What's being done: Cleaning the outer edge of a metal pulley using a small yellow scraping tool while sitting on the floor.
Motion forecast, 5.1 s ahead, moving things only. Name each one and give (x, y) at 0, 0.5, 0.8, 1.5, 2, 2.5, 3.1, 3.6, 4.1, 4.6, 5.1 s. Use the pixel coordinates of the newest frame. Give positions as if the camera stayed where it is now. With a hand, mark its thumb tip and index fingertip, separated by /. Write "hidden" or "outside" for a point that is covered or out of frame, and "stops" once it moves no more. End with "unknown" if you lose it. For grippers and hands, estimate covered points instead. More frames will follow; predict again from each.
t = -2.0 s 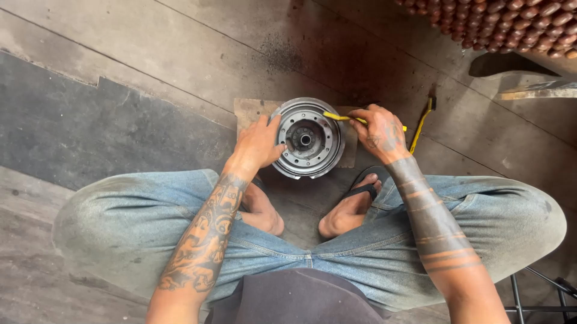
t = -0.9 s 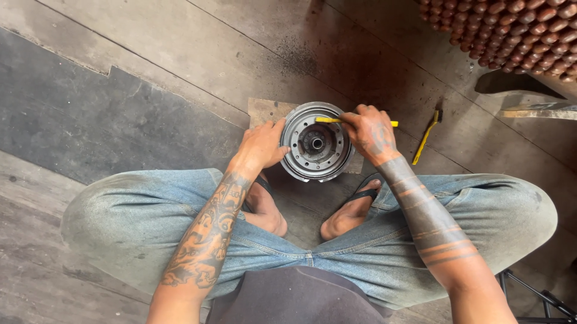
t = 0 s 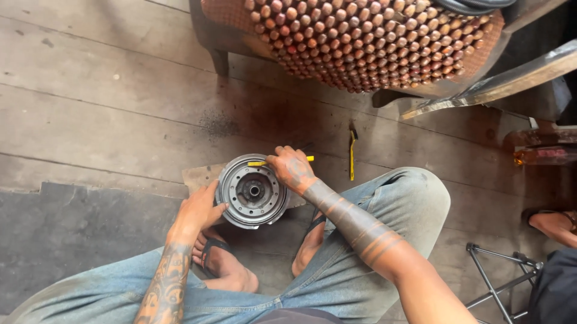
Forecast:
small yellow scraping brush: (281, 161) (285, 172) (288, 180) (292, 194) (285, 184) (288, 187) (287, 183) (285, 182) (288, 186) (285, 168) (366, 103)
left hand: (225, 206)/(215, 183) (225, 204)/(215, 183) (224, 205)/(214, 182) (221, 200)/(211, 177) (219, 206)/(202, 193) (223, 199)/(209, 175) (231, 203)/(217, 172) (232, 200)/(212, 191) (226, 198)/(219, 175) (227, 198)/(219, 175) (228, 197)/(222, 170)
right hand: (272, 166)/(272, 165) (281, 177)/(280, 172) (283, 178)/(286, 176) (283, 183)/(285, 184) (278, 172)/(277, 172) (281, 176)/(283, 180) (282, 175)/(281, 177) (281, 175)/(281, 177) (284, 180)/(287, 181) (279, 167)/(279, 163) (371, 101)/(372, 86)

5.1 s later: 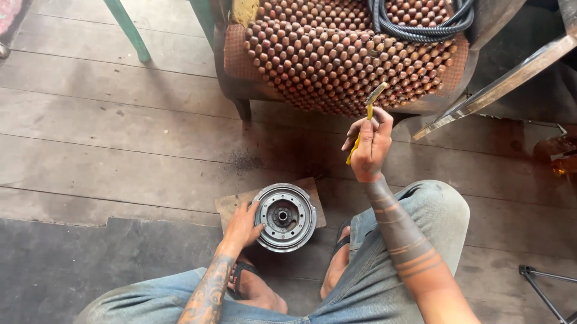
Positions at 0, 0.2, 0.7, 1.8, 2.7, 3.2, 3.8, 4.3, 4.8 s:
small yellow scraping brush: (367, 124) (361, 124) (309, 151) (313, 191) (304, 183) (295, 174) (286, 168) (282, 173) (280, 173)
left hand: (263, 227)/(257, 203) (264, 226)/(260, 205) (261, 225)/(256, 205) (247, 216)/(235, 215) (253, 220)/(246, 210) (254, 227)/(247, 206) (253, 231)/(248, 204) (252, 229)/(249, 204) (251, 227)/(249, 209)
right hand: (371, 121)/(370, 109) (364, 125)/(365, 112) (306, 150)/(298, 142) (305, 192)/(302, 188) (296, 188)/(291, 184) (287, 180)/(287, 182) (280, 180)/(281, 178) (273, 184)/(275, 184) (270, 184)/(273, 185)

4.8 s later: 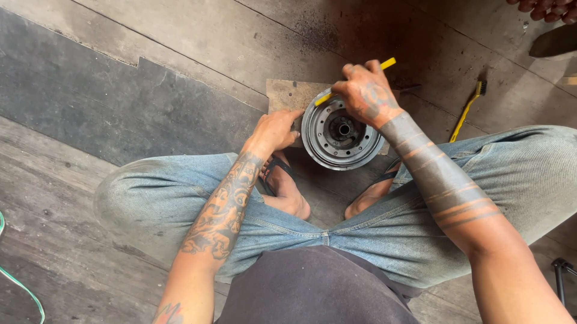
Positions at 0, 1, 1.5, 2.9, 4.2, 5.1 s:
round metal pulley: (343, 129) (337, 131) (329, 132) (349, 134) (350, 135) (340, 135)
small yellow scraping brush: (355, 82) (389, 107) (398, 136) (358, 78) (352, 83) (393, 104)
left hand: (297, 134)/(300, 113) (312, 130)/(302, 95) (310, 131)/(301, 94) (301, 139)/(295, 110) (302, 140)/(296, 112) (309, 139)/(301, 109)
right hand: (338, 92)/(341, 94) (381, 107)/(376, 104) (391, 131)/(388, 131) (350, 91)/(342, 87) (342, 95)/(340, 104) (387, 107)/(384, 103)

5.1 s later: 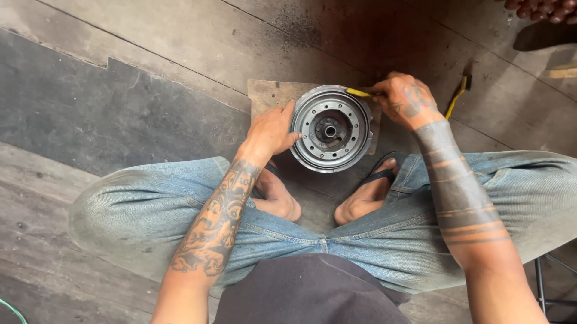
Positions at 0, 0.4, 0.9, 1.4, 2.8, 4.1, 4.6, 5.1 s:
small yellow scraping brush: (384, 97) (365, 78) (355, 67) (333, 77) (386, 62) (366, 80) (341, 78) (369, 75)
left hand: (298, 135)/(290, 103) (292, 136)/(288, 113) (292, 138)/(288, 118) (285, 140)/(278, 134) (332, 146)/(304, 146) (292, 133)/(271, 131) (294, 124)/(275, 122) (290, 127)/(274, 123)
right hand: (378, 101)/(375, 97) (354, 91)/(346, 87) (344, 79)/(342, 84) (324, 87)/(326, 99) (371, 74)/(367, 66) (349, 85)/(345, 80) (326, 89)/(321, 86) (353, 81)/(348, 76)

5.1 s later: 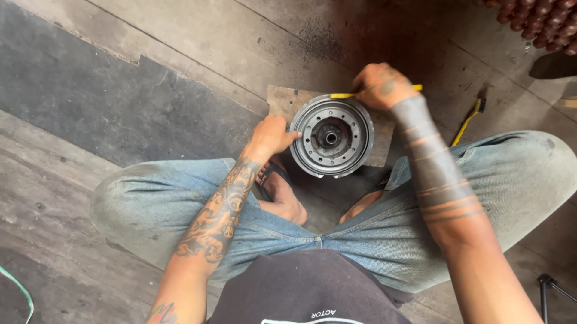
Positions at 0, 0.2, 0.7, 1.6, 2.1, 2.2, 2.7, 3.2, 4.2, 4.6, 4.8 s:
round metal pulley: (331, 136) (330, 137) (331, 137) (331, 135) (331, 136) (331, 136) (325, 136) (311, 138) (302, 140) (319, 134) (332, 141)
small yellow scraping brush: (376, 92) (367, 95) (377, 87) (377, 94) (360, 98) (378, 100) (417, 100) (404, 116) (381, 135) (372, 132) (378, 131)
left hand: (298, 136)/(282, 132) (299, 137)/(282, 133) (298, 135)/(285, 130) (298, 134)/(285, 128) (298, 134)/(284, 128) (298, 134)/(285, 128) (297, 125)/(283, 109) (303, 131)/(295, 98) (300, 118)/(300, 94) (307, 116)/(294, 101) (315, 138)/(292, 125)
right hand: (360, 97)/(355, 92) (352, 99)/(348, 94) (360, 92)/(354, 87) (365, 97)/(360, 91) (344, 103)/(339, 96) (367, 103)/(361, 96) (406, 100)/(405, 94) (392, 116)/(389, 108) (376, 133)/(371, 124) (370, 131)/(359, 124) (372, 129)/(362, 123)

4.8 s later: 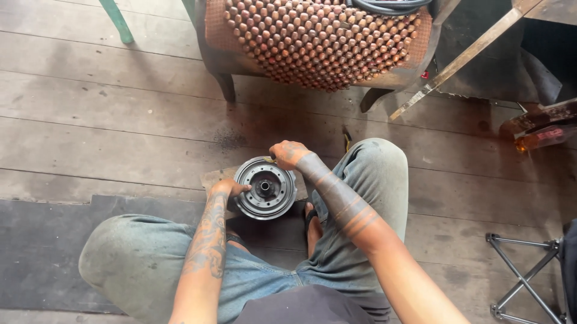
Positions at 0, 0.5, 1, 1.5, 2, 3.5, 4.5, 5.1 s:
round metal pulley: (265, 188) (263, 187) (264, 184) (264, 182) (263, 181) (270, 177) stops
small yellow scraping brush: (285, 160) (283, 155) (283, 152) (283, 150) (282, 150) (284, 152) (294, 144) (281, 150)
left hand: (250, 188)/(231, 188) (250, 186)/(240, 172) (249, 184)/(236, 164) stops
right hand: (280, 159)/(273, 159) (277, 155)/(274, 155) (278, 151)/(273, 150) (276, 150)/(272, 148) (276, 151)/(271, 149) (276, 156)/(270, 156) (284, 149)/(279, 149) (272, 155)/(268, 157)

